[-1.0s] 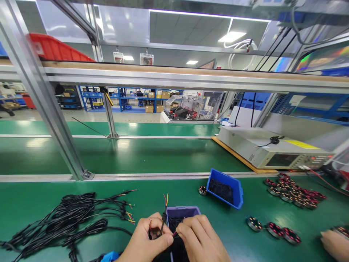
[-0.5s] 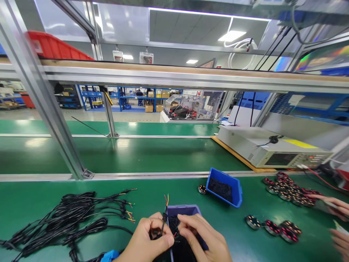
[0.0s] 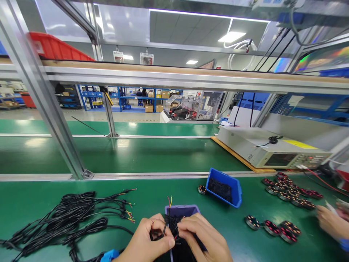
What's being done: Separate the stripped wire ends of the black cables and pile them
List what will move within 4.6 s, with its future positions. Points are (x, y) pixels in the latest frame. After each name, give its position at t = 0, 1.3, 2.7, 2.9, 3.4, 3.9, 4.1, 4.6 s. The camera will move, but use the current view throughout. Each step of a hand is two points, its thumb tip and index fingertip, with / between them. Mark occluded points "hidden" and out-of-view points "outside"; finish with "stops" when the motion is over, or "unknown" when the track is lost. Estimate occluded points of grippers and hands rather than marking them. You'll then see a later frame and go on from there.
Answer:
left hand: (177, 235)/(170, 245) (167, 230)/(162, 231) (171, 226)/(168, 231) (172, 228)/(170, 235) (173, 228)/(170, 237) (174, 232)/(171, 239) (173, 231)/(172, 237) (171, 228)/(169, 235)
right hand: (184, 226)/(178, 230) (176, 232)/(173, 239) (195, 214)/(188, 221) (191, 218)/(184, 223) (187, 221)/(182, 227) (182, 223)/(176, 229) (182, 226)/(172, 223) (183, 224)/(173, 224)

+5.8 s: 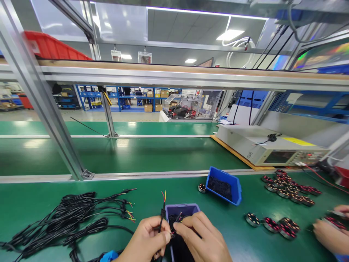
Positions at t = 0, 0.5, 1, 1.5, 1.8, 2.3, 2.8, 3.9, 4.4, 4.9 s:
bunch of black cables with stripped ends: (163, 233) (163, 233) (165, 233) (164, 232) (164, 232) (163, 232) (162, 233) (166, 237) (167, 238) (170, 236)
left hand: (173, 228)/(168, 235) (173, 231)/(167, 238) (177, 237)/(168, 242) (173, 233)/(166, 239) (173, 232)/(165, 238) (174, 229)/(166, 239) (177, 236)/(167, 242) outside/(159, 238) outside/(161, 240) outside/(166, 244)
right hand: (184, 227)/(173, 227) (184, 235)/(175, 232) (183, 231)/(176, 235) (185, 227)/(174, 224) (183, 230)/(173, 232) (182, 238)/(170, 235) (181, 237)/(169, 236) (180, 240)/(176, 244) (172, 249)/(175, 245) (185, 237)/(185, 241)

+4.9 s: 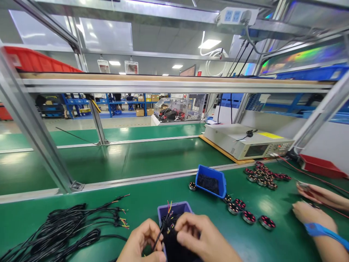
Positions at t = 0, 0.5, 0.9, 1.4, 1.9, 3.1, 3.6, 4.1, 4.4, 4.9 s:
bunch of black cables with stripped ends: (161, 234) (164, 227) (168, 224) (167, 222) stops
left hand: (167, 258)/(159, 243) (169, 205)/(171, 212) (177, 204)/(178, 209) (179, 210)/(174, 219) (178, 213)/(176, 223) (176, 213)/(173, 222) (181, 214)/(177, 221) (179, 219)/(178, 226) (178, 220)/(177, 227) (178, 222)/(177, 228)
right hand: (175, 233)/(176, 238) (177, 232)/(179, 239) (182, 216)/(179, 222) (187, 207)/(183, 208) (188, 206)/(184, 208) (185, 210)/(181, 213) (186, 210)/(177, 208) (190, 208)/(182, 212) stops

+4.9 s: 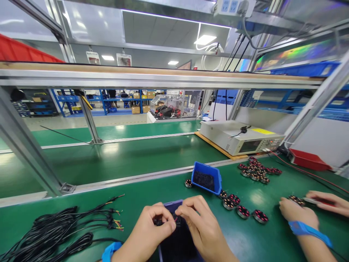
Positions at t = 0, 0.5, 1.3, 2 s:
bunch of black cables with stripped ends: (161, 222) (161, 222) (165, 225) (157, 232)
left hand: (173, 222)/(173, 229) (174, 221)/(173, 229) (172, 210)/(169, 210) (159, 214)/(155, 202)
right hand: (186, 209)/(177, 215) (186, 208)/(177, 213) (179, 215)/(171, 220) (177, 213)/(175, 220)

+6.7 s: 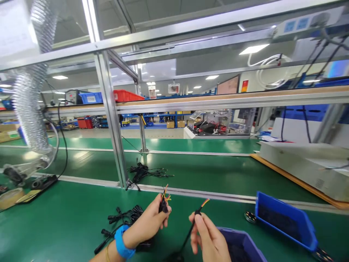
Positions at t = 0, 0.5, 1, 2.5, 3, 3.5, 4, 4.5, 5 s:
bunch of black cables with stripped ends: (163, 208) (179, 220) (186, 225) (160, 208) outside outside (207, 233) (210, 240) (203, 231)
pile of bundled black cables: (128, 221) (131, 224) (147, 217) (145, 234) stops
left hand: (171, 204)/(168, 206) (181, 234)/(183, 228) (153, 184)/(154, 185) (172, 210)/(176, 204) outside outside (225, 230)/(218, 238) (227, 233)/(221, 244) (220, 227)/(213, 238)
right hand: (192, 214)/(184, 220) (176, 217)/(182, 216) (178, 217)/(179, 216) (174, 212)/(174, 199) unknown

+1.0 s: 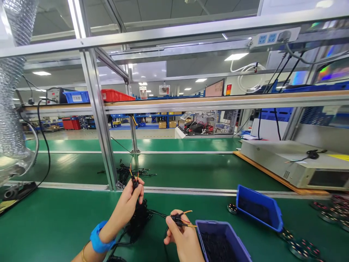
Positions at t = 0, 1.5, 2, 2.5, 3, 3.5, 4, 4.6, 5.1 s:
bunch of black cables with stripped ends: (174, 221) (149, 207) outside (201, 258) (194, 227) (197, 233) (191, 226) (194, 229) (195, 229)
pile of bundled black cables: (138, 218) (136, 236) stops
left hand: (143, 184)/(144, 185) (161, 208)/(165, 202) outside outside/(215, 257) (210, 223)/(204, 231) (211, 225)/(206, 236) (206, 220)/(199, 231) (209, 223)/(201, 233) (209, 225)/(202, 234)
right hand: (167, 214)/(169, 214) (163, 210)/(164, 197) unknown

